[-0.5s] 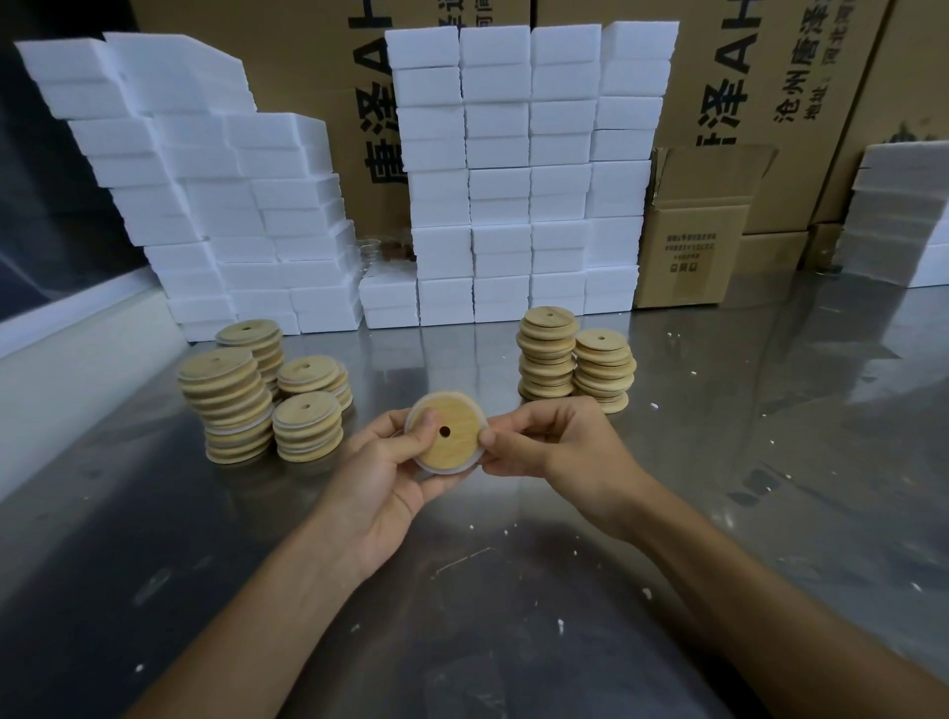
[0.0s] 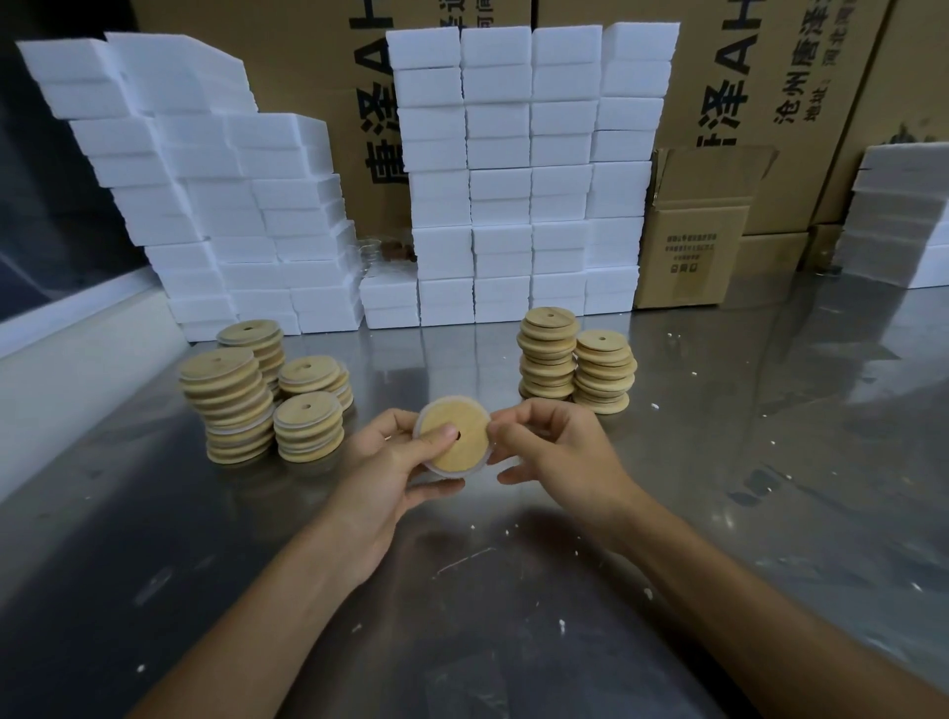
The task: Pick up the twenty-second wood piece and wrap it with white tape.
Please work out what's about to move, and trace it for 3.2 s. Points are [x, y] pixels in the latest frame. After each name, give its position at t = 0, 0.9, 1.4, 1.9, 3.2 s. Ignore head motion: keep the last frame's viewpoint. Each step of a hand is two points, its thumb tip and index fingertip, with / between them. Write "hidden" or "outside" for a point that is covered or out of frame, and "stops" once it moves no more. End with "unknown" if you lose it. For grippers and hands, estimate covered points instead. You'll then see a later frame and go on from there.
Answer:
round wooden lid with center hole: [452, 436] [472, 434] [471, 421] [460, 409] [307, 398]
left hand: [458, 436]/[442, 433] [444, 438]/[436, 442] [448, 436]/[445, 444] [435, 430]/[440, 428] [303, 407]/[300, 406]
right hand: [492, 426]/[487, 435] [486, 422]/[496, 414] [495, 419]/[506, 416] [484, 423]/[494, 417] [507, 401]/[511, 411]

